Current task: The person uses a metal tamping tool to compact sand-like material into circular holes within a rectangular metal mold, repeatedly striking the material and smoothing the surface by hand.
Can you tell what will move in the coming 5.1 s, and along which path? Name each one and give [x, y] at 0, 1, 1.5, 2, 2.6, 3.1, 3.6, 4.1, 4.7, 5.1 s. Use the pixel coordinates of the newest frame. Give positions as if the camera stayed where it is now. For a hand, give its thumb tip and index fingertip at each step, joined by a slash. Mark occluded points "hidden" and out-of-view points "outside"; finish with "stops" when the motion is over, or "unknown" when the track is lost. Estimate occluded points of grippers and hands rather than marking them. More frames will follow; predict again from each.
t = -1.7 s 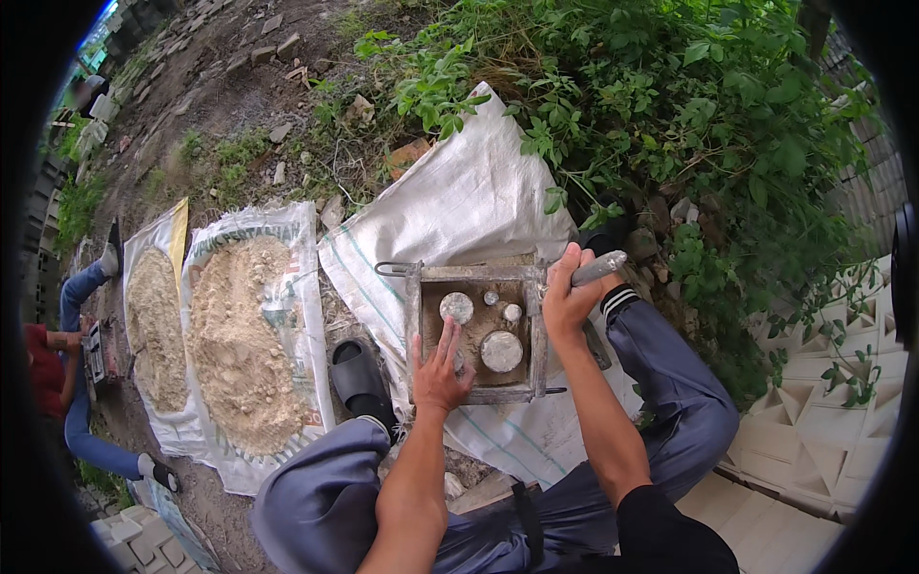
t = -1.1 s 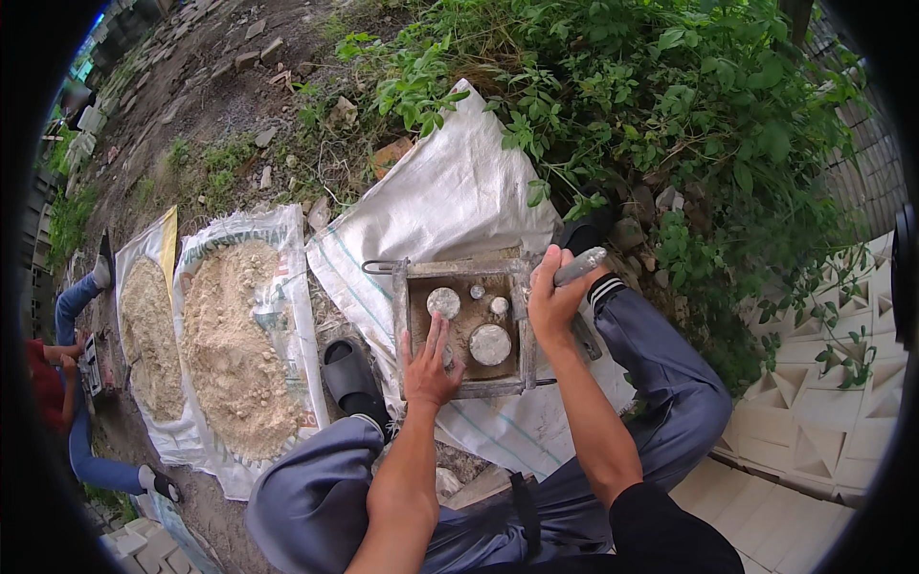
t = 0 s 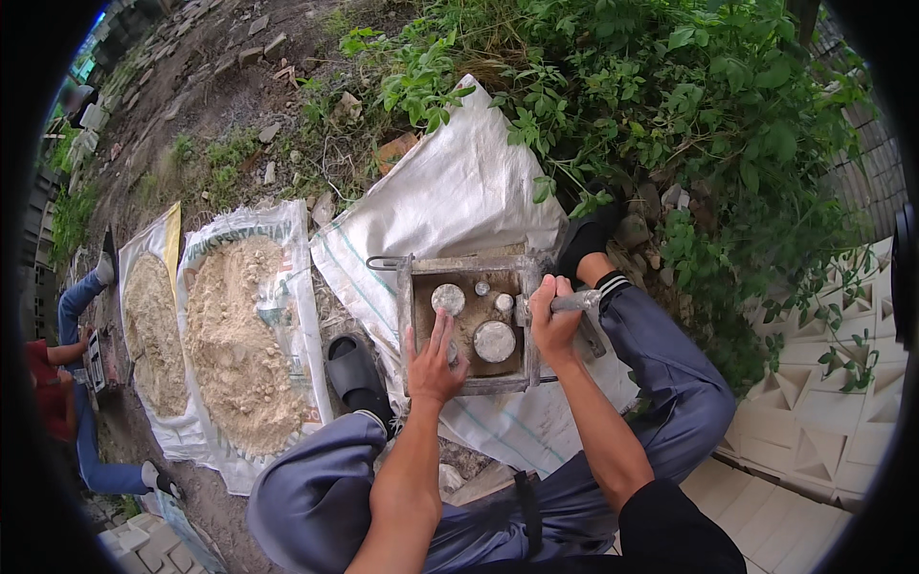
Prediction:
metal tamping tool: [556, 304] [570, 302] [558, 307] [575, 321] [578, 317] [546, 315] [517, 303] [520, 321] [571, 308] [546, 340]
right hand: [543, 281]/[545, 299] [555, 275]/[545, 296] [547, 281]/[538, 300] [568, 291]/[553, 308] [588, 280]/[572, 316] [519, 290]/[524, 316] [497, 291]/[506, 315] [503, 296]/[516, 320] [562, 289]/[564, 317] [527, 325]/[532, 333]

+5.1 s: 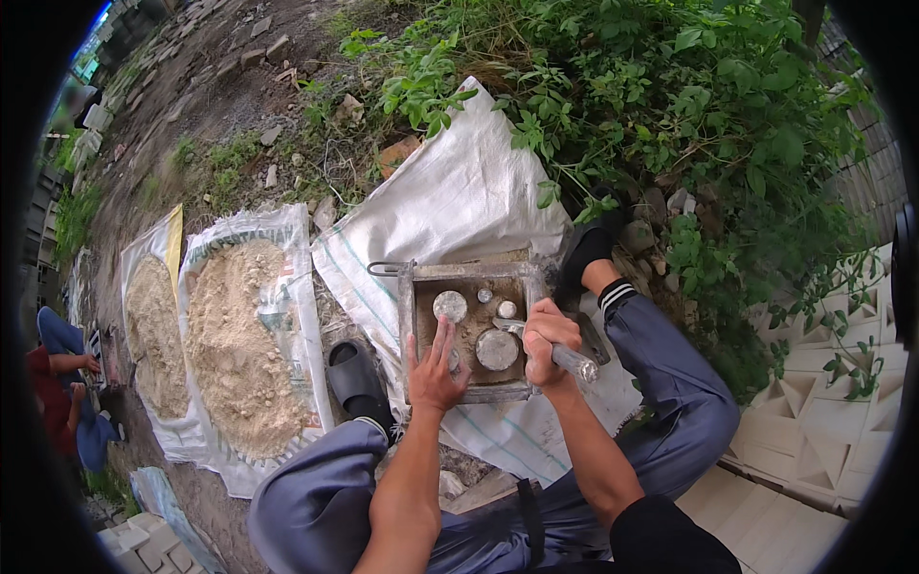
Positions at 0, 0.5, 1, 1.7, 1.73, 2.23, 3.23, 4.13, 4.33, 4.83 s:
metal tamping tool: [551, 349] [543, 355] [535, 302] [549, 337] [550, 341] [548, 336] [596, 340] [569, 346] [569, 330] [561, 304]
right hand: [532, 333]/[537, 341] [521, 340]/[531, 350] [521, 300]/[524, 319] [532, 327]/[530, 334] [529, 325]/[527, 332] [565, 300]/[564, 324] [634, 285]/[624, 326] [573, 300]/[564, 328] [587, 282]/[585, 292] [570, 266]/[568, 276]

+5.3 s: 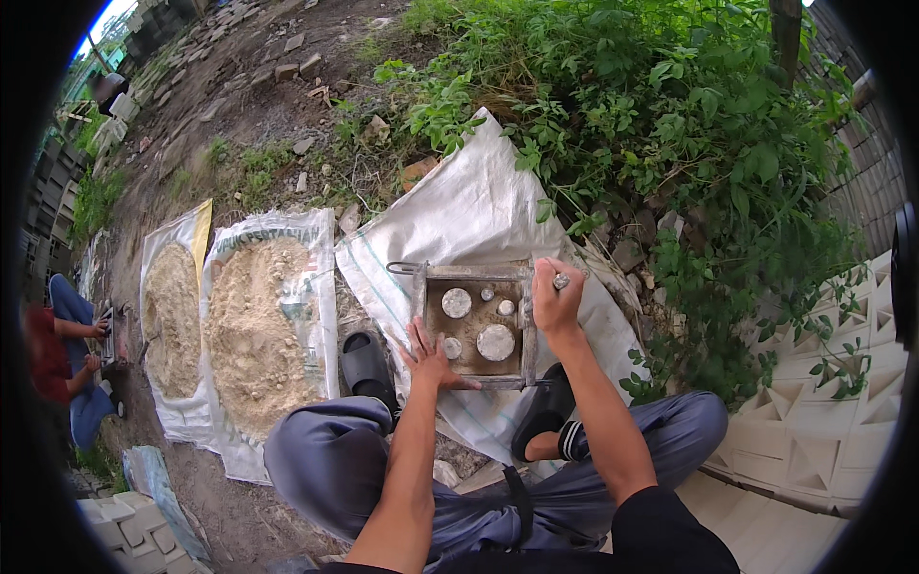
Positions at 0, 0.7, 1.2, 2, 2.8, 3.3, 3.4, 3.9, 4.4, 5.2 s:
metal tamping tool: [543, 294] [540, 313] [555, 351] [554, 373] [548, 335] [558, 295] [552, 278] [540, 277] [546, 284] [517, 275]
right hand: [535, 261]/[540, 284] [545, 290]/[543, 303] [560, 323]/[558, 335] [559, 343]/[558, 364] [556, 314]/[559, 337] [561, 268]/[558, 290] [557, 251]/[557, 276] [536, 251]/[540, 274] [562, 245]/[555, 271] [522, 252]/[522, 265]

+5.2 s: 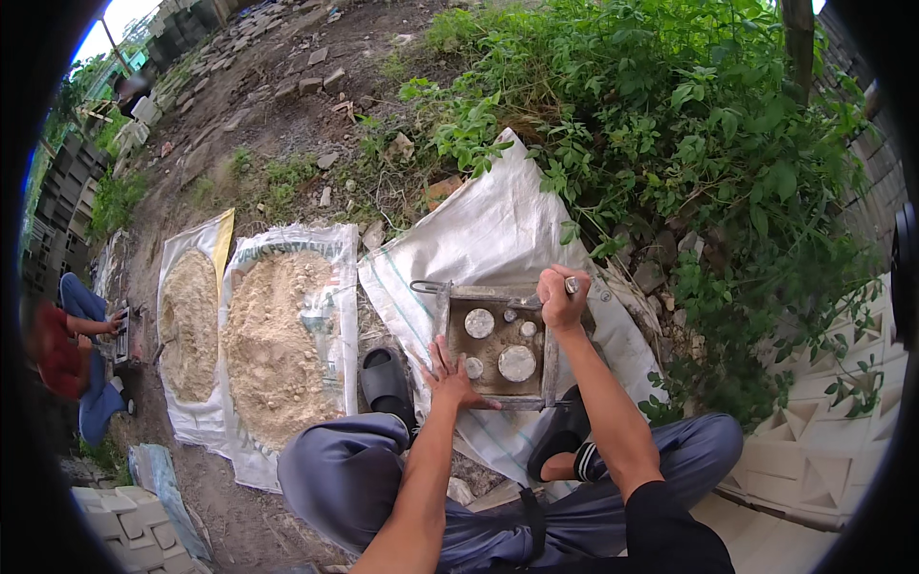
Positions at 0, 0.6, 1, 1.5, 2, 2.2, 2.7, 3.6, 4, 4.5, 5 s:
metal tamping tool: [546, 296] [514, 275] [505, 285] [453, 297] [482, 301] [468, 298] [464, 299] [459, 338] [456, 362] [487, 345] [476, 359]
right hand: [552, 273]/[551, 286] [505, 254]/[520, 277] [498, 257]/[509, 284] [440, 284]/[454, 296] [484, 257]/[482, 290] [456, 265]/[467, 294] [444, 272]/[456, 298] [441, 322]/[452, 341] [439, 338]/[451, 362] [479, 320]/[494, 345] [460, 344]/[472, 367]

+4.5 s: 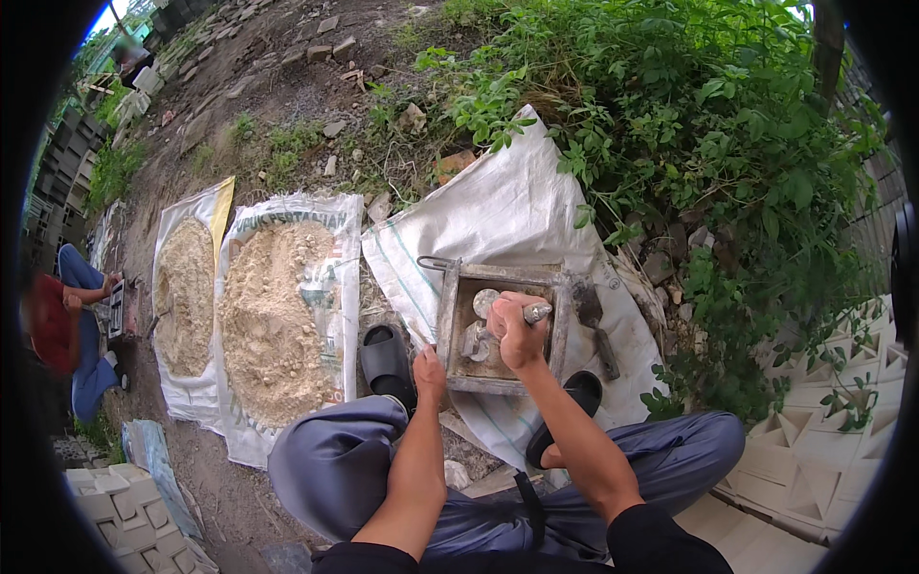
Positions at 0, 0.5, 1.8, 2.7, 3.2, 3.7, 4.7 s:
metal tamping tool: [503, 326] [490, 340] [488, 358] [487, 342] [500, 342] [503, 344] [487, 343]
right hand: [497, 299]/[511, 326] [475, 323]/[485, 347] [479, 335]/[487, 357] [477, 331]/[490, 353] [493, 323]/[500, 350] [488, 326]/[492, 349] [479, 327]/[482, 348]

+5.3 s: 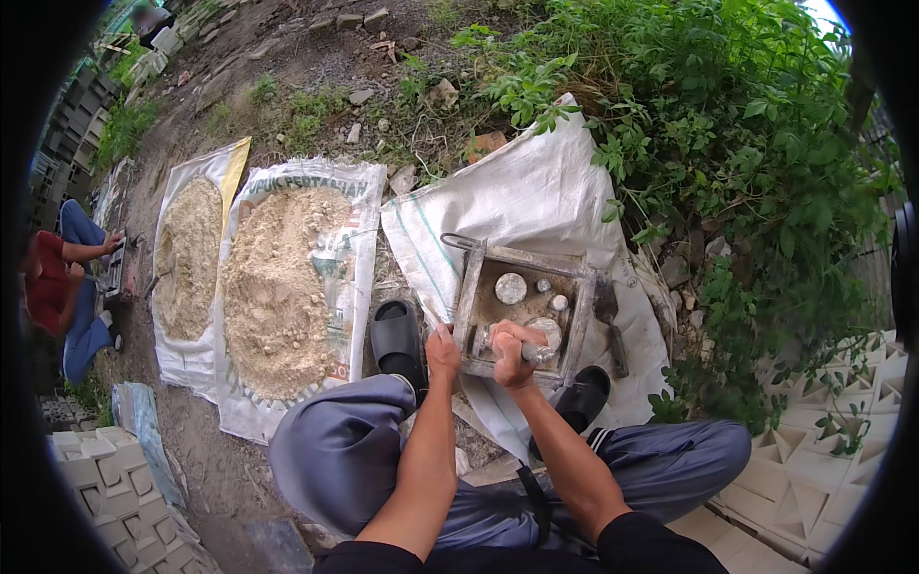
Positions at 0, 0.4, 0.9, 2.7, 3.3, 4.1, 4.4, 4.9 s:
metal tamping tool: [510, 346] [507, 321] [515, 300] [532, 255] [514, 270] [530, 304] [528, 314] [504, 301]
right hand: [511, 324]/[508, 344] [499, 306]/[499, 325] [515, 280]/[512, 303] [517, 232]/[519, 259] [498, 254]/[501, 280] [522, 290]/[517, 305] [514, 297]/[510, 309] [493, 288]/[498, 305]

